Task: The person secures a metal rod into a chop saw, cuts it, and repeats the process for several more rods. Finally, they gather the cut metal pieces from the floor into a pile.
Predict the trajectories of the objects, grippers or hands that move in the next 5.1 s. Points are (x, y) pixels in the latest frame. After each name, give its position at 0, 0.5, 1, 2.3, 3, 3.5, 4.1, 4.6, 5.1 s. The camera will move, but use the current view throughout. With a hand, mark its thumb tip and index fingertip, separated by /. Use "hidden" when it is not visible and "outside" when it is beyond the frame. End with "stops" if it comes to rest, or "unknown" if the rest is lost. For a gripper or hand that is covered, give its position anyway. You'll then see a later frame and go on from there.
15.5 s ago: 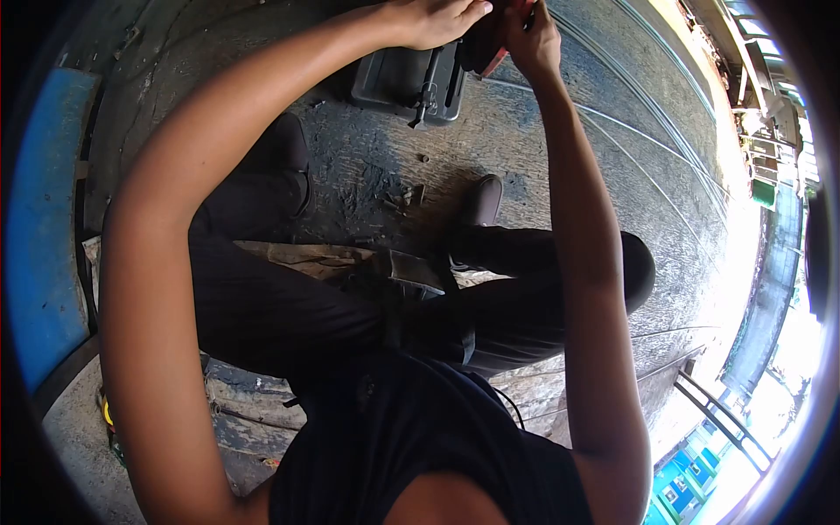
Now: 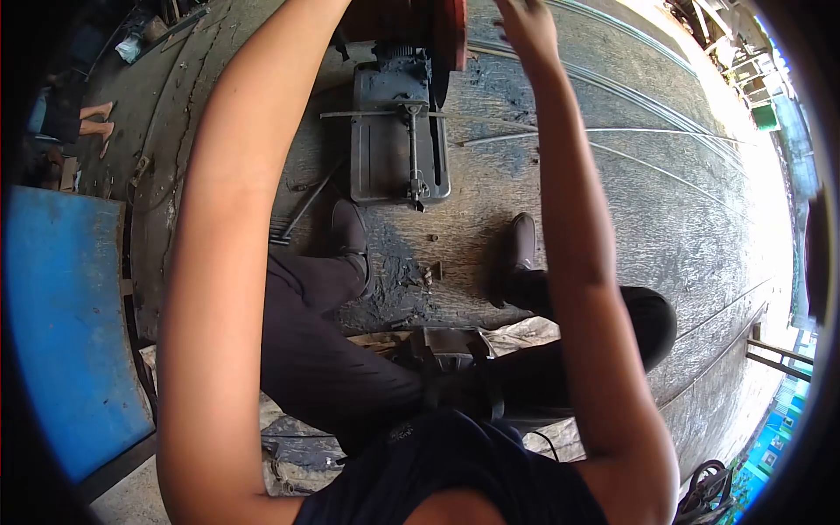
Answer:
red and black chop saw head: hidden hidden (424, 56) (407, 60) (407, 70) (407, 71) (407, 71) (409, 74) (411, 80)

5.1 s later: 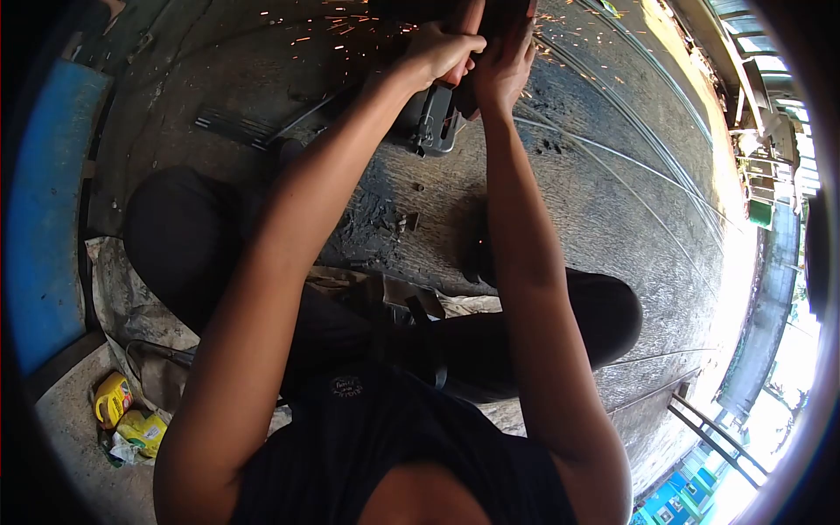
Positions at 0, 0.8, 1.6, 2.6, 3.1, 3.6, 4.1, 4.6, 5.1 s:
red and black chop saw head: (478, 26) (477, 31) (476, 34) (475, 36) (474, 35) (474, 37) stops
left hand: (483, 46)/(476, 48) (478, 48)/(472, 58) (476, 46)/(471, 59) (478, 48)/(470, 58) (477, 48)/(470, 61) (477, 50)/(470, 63) stops

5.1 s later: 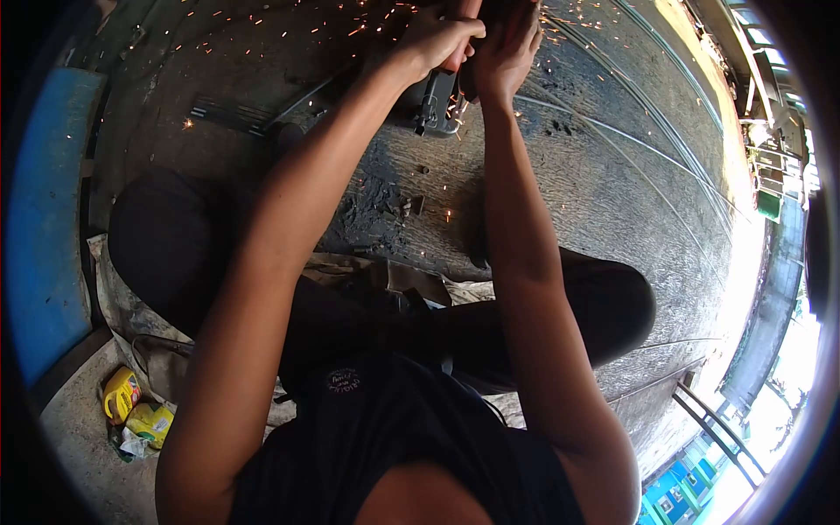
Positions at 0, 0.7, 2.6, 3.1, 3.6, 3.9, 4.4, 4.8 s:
red and black chop saw head: (478, 17) (476, 19) hidden hidden hidden outside stops

